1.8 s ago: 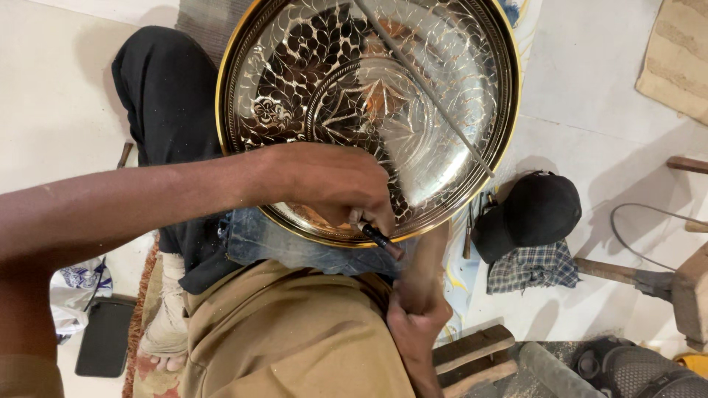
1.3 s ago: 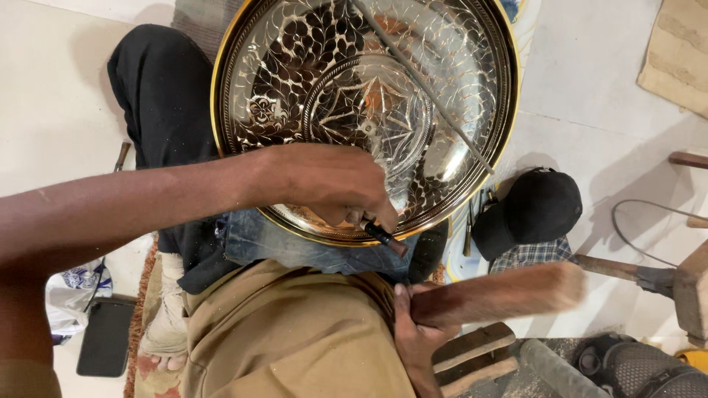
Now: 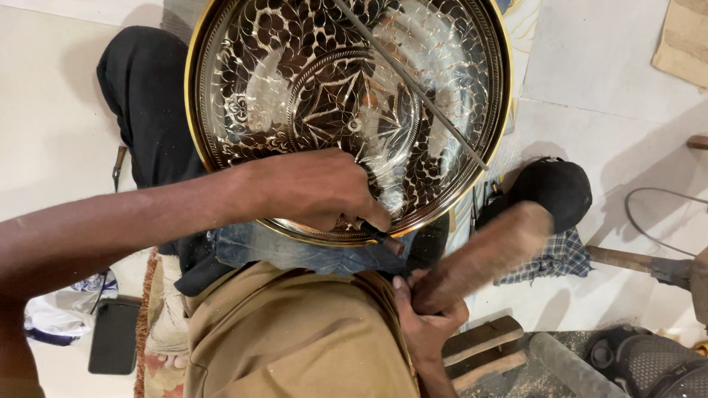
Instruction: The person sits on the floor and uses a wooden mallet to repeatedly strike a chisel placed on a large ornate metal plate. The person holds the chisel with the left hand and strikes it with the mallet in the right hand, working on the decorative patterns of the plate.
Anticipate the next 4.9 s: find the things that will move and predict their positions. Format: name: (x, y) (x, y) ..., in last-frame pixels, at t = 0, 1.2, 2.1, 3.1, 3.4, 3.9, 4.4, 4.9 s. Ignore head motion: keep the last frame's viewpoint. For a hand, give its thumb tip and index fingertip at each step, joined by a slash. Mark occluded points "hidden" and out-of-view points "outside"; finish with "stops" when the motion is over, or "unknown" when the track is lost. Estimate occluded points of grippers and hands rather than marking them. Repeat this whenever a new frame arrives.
wooden mallet stick: (478, 260) (480, 255) (431, 255) (433, 251) (450, 223) (409, 154) (376, 147) (365, 175)
small dark chisel: (378, 235) (380, 232) (381, 229) (380, 231) (346, 167) (357, 185) (356, 194) hidden
left hand: (342, 207)/(373, 226) (336, 205)/(391, 219) (339, 204)/(386, 219) (337, 209)/(386, 223) (359, 169)/(387, 142) (318, 200)/(357, 169) (327, 198)/(368, 171) (328, 196)/(353, 189)
right hand: (400, 280)/(413, 276) (406, 285)/(422, 274) (406, 275)/(421, 265) (408, 274)/(421, 267) (401, 280)/(417, 272) (421, 245)/(440, 223) (465, 238)/(476, 196) (474, 250)/(481, 202)

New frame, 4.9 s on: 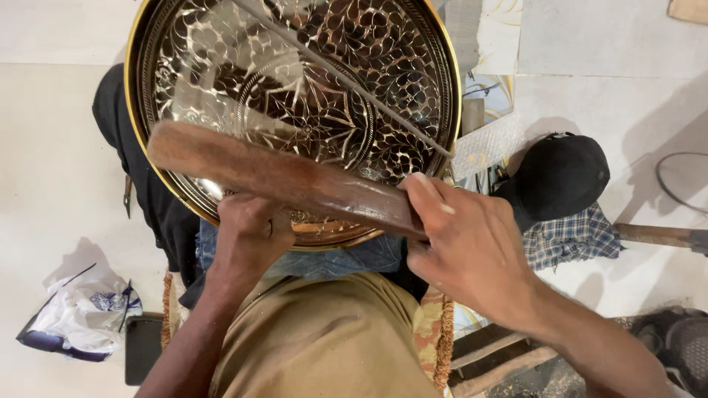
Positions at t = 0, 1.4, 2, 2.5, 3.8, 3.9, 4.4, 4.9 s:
wooden mallet stick: (290, 182) (293, 175) (302, 178) (312, 164) (304, 163) (367, 141) (382, 169) (403, 152)
small dark chisel: hidden hidden hidden hidden (269, 196) (257, 181) (311, 194) (318, 210)
left hand: (276, 205)/(298, 195) (278, 206)/(306, 191) (273, 205)/(303, 190) (281, 214)/(302, 196) (263, 187)/(278, 171) (271, 179)/(276, 158) (269, 204)/(313, 181) (271, 216)/(323, 200)
right hand: (414, 246)/(413, 197) (416, 235)/(414, 199) (417, 240)/(416, 195) (408, 238)/(410, 198) (387, 244)/(392, 213) (366, 246)/(378, 225) (366, 263)/(387, 245) (381, 261)/(400, 253)

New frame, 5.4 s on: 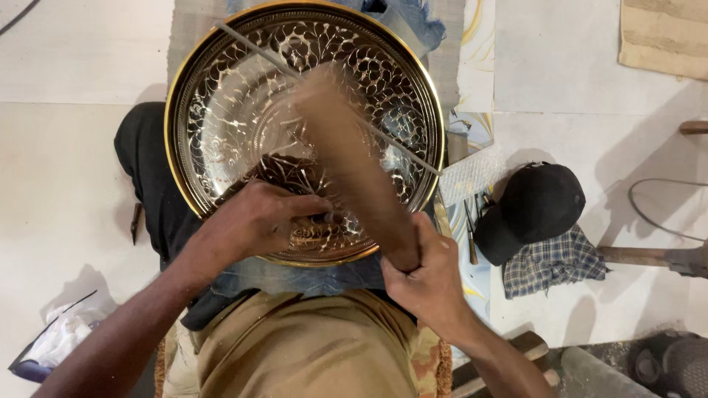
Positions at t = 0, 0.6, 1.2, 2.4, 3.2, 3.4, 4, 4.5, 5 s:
wooden mallet stick: (357, 171) (362, 181) (347, 189) (380, 186) (363, 190) (352, 190) (396, 230) (475, 259) (442, 240)
small dark chisel: (322, 217) (323, 216) (321, 218) (330, 217) (330, 216) (316, 207) (327, 230) (316, 233) (317, 232)
left hand: (287, 216)/(327, 206) (282, 221)/(326, 207) (283, 216)/(326, 206) (289, 212)/(331, 208) (289, 226)/(334, 204) (286, 214)/(326, 195) (292, 217)/(346, 220) (279, 222)/(331, 223) (289, 222)/(338, 224)
right hand: (390, 263)/(395, 230) (386, 253)/(394, 231) (388, 260)/(399, 242) (384, 258)/(401, 247) (389, 251)/(401, 232) (386, 266)/(396, 242) (353, 293)/(371, 282) (358, 290)/(379, 279) (356, 288)/(375, 273)

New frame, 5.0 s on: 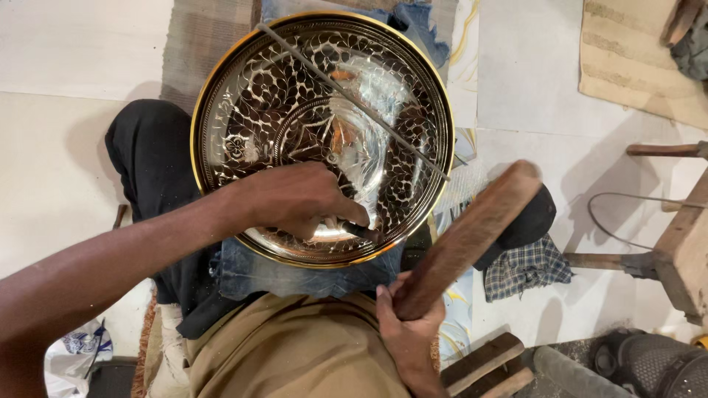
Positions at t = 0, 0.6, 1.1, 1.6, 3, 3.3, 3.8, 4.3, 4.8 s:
wooden mallet stick: (465, 240) (422, 223) (459, 253) (468, 259) (473, 257) (418, 264) (389, 223) (467, 163) (516, 146)
small dark chisel: (356, 230) (356, 228) (357, 230) (357, 229) (368, 231) (363, 236) (356, 215) (371, 209) (418, 206)
left hand: (328, 221)/(378, 223) (318, 219)/(370, 224) (319, 213)/(373, 219) (320, 211)/(372, 222) (337, 200)/(384, 219) (328, 207)/(377, 224) (327, 200)/(380, 219) (345, 219)/(379, 196) (384, 206)/(436, 196)
right hand: (382, 286)/(400, 271) (378, 285)/(397, 271) (381, 288)/(398, 279) (379, 289)/(395, 277) (387, 281)/(403, 275) (382, 293)/(395, 282) (379, 288)/(394, 277) (398, 234)/(413, 229) (446, 223)/(461, 213)

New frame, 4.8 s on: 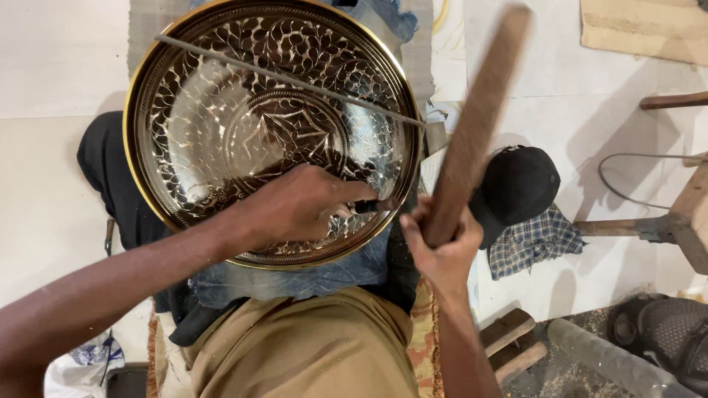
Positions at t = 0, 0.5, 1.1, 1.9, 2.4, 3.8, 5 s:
wooden mallet stick: (476, 127) (434, 232) (462, 226) (426, 230) (496, 258) (461, 268) (477, 279)
small dark chisel: (370, 206) (373, 223) (368, 222) (368, 226) (371, 230) (374, 241) (353, 236)
left hand: (333, 209)/(387, 193) (341, 203)/(393, 211) (335, 203)/(385, 206) (334, 201)/(385, 209) (332, 202)/(382, 217) (335, 225)/(381, 234) (313, 213)/(356, 224)
right hand: (408, 219)/(423, 206) (401, 272)/(413, 268) (409, 260)/(418, 254) (402, 267)/(413, 263) (404, 263)/(416, 260) (392, 273)/(404, 274) (383, 265)/(395, 267)

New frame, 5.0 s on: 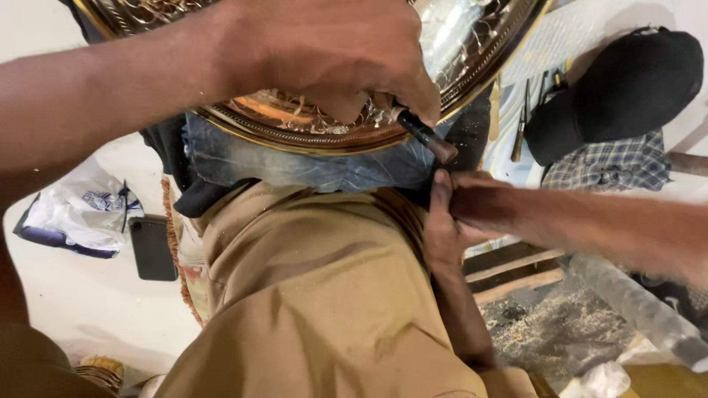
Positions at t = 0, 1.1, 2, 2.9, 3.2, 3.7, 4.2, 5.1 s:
wooden mallet stick: (586, 226) (597, 38) outside outside outside outside outside outside
small dark chisel: (418, 129) outside (355, 20) hidden hidden hidden hidden hidden
large ornate metal plate: (315, 39) outside outside stops
left hand: (361, 78)/(428, 109) (312, 20)/outside (305, 30)/outside (319, 56)/(335, 34) (325, 45)/(340, 51) (308, 60)/(326, 50) (317, 74)/(319, 82) (324, 93)/(324, 96)
right hand: (443, 177)/(459, 182) (493, 63)/(543, 38) (459, 104)/(493, 85) (528, 95)/(543, 17) (523, 83)/(550, 18) (499, 86)/(520, 3) (526, 72)/outside (525, 69)/outside

